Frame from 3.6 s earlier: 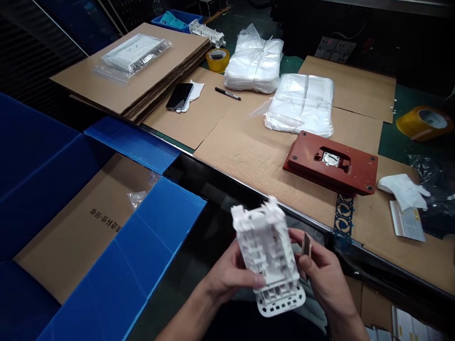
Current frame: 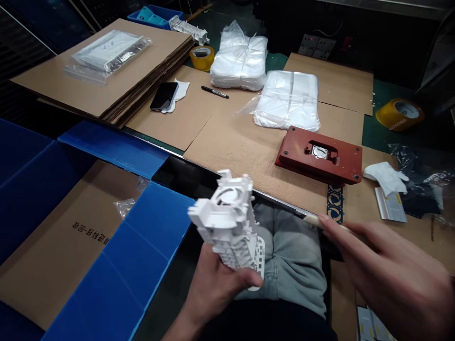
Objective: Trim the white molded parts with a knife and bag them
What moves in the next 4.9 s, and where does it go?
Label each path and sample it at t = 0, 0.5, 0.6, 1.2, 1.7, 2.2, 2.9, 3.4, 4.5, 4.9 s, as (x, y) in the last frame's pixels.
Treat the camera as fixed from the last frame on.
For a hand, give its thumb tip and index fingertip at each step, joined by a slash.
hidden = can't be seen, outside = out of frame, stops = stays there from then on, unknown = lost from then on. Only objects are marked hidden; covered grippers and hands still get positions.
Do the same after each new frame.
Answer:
white molded plastic part: (229, 227) (226, 226) (233, 229) (261, 247) (264, 247) (250, 231) (207, 219) (203, 222) (198, 223) (212, 216)
cream-handled utility knife: (323, 224) (312, 242) (307, 240) (285, 237) (287, 236) (295, 220) (294, 248) (283, 245) (274, 256) (297, 233)
left hand: (266, 275)/(254, 244) (206, 228)/(224, 204) (213, 223)/(232, 206) (243, 222)/(273, 225) (248, 222)/(277, 230) (230, 222)/(256, 212) (231, 219)/(205, 196) (235, 224)/(200, 198) (231, 224)/(198, 201) (217, 222)/(207, 197)
right hand: (344, 249)/(320, 222) (304, 246)/(294, 224) (304, 247)/(290, 231) outside/(255, 303) (286, 332)/(255, 291) (298, 224)/(285, 207) (271, 246)/(272, 221) (266, 253)/(268, 225) (257, 274)/(264, 242) (292, 235)/(282, 222)

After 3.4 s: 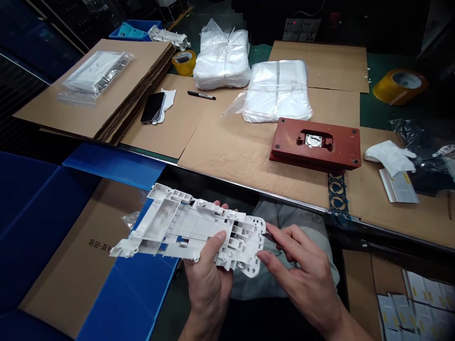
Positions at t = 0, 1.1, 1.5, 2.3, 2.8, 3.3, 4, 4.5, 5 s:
white molded plastic part: (196, 230) (191, 232) (205, 223) hidden hidden hidden (257, 259) (273, 260) (263, 236)
cream-handled utility knife: (279, 244) (270, 257) (297, 229) (325, 211) (326, 209) (287, 241) (332, 229) (389, 261) (389, 299)
left hand: (227, 228)/(193, 205) (223, 229)/(190, 209) (208, 229)/(199, 204) unknown
right hand: (262, 254)/(262, 226) (254, 277)/(259, 244) (291, 232)/(281, 219) (288, 261)/(272, 230) (286, 263)/(276, 235) (277, 250)/(274, 246) (320, 212)/(319, 225) (374, 250)/(376, 268) (384, 288)/(388, 284)

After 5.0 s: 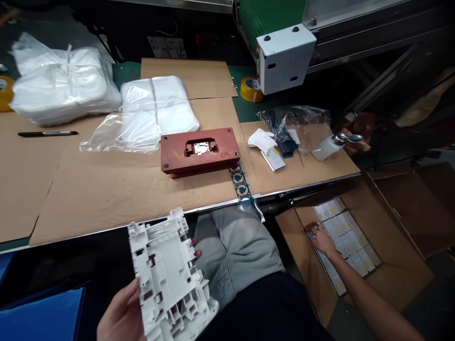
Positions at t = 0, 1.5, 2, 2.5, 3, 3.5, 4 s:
white molded plastic part: (169, 277) (197, 287) (196, 293) (198, 295) (203, 303) (211, 309) (213, 326)
cream-handled utility knife: (313, 237) hidden (233, 262) (239, 260) (229, 271) (247, 316) (246, 327)
metal plate with yellow strips: hidden hidden (198, 280) (204, 275) (203, 289) (213, 325) (213, 332)
left hand: (146, 279)/(177, 251) (173, 274)/(201, 262) (176, 286)/(191, 255) (174, 285)/(189, 253) (177, 293)/(202, 261) outside/(208, 292) outside/(208, 299)

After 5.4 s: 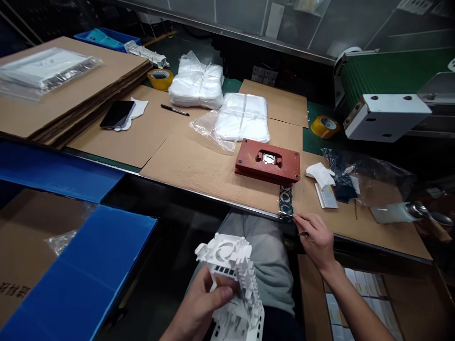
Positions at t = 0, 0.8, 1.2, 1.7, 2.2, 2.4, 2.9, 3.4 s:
white molded plastic part: (233, 284) (223, 257) (221, 261) (221, 263) (222, 263) (222, 263) (222, 262) (213, 260)
cream-handled utility knife: (304, 233) (282, 274) (269, 272) (266, 270) (265, 269) (265, 271) (265, 271) (282, 261)
black square fan gasket: (286, 214) (234, 262) (216, 258) (213, 259) (213, 262) (211, 263) (213, 264) (195, 257)
left hand: (234, 288)/(228, 279) (227, 261)/(223, 250) (227, 262)/(222, 259) (227, 263)/(222, 263) (226, 263)/(222, 266) (225, 261)/(221, 265) (225, 262)/(222, 265) (229, 263)/(218, 247)
right hand: (298, 223)/(290, 217) (255, 262)/(261, 242) (240, 261)/(250, 243) (237, 262)/(248, 242) (238, 260)/(247, 240) (237, 263)/(247, 242) (237, 261)/(247, 240) (260, 244)/(263, 233)

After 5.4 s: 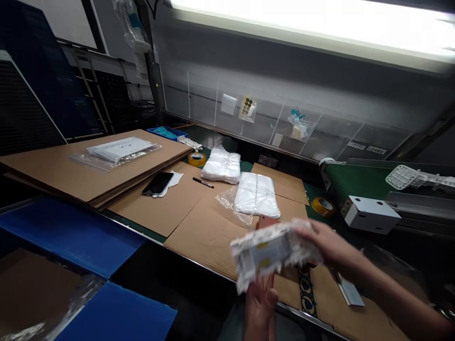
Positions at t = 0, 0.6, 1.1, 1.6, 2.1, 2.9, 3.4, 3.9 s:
white molded plastic part: (274, 252) (255, 299) outside outside outside outside outside outside
metal plate with yellow strips: (264, 254) (251, 307) outside outside outside outside hidden hidden
clear plastic bag: (233, 205) (229, 199) (248, 269) outside outside outside outside outside
right hand: (295, 225)/(290, 216) (228, 203)/(230, 203) (237, 309)/(245, 313) (282, 338)/(281, 338) outside outside outside outside

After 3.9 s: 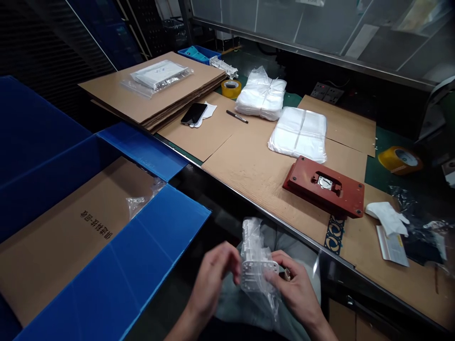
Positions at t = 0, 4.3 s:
white molded plastic part: (256, 260) (134, 194)
clear plastic bag: (259, 267) (133, 195)
left hand: (237, 250)/(246, 266) (232, 213)/(274, 230)

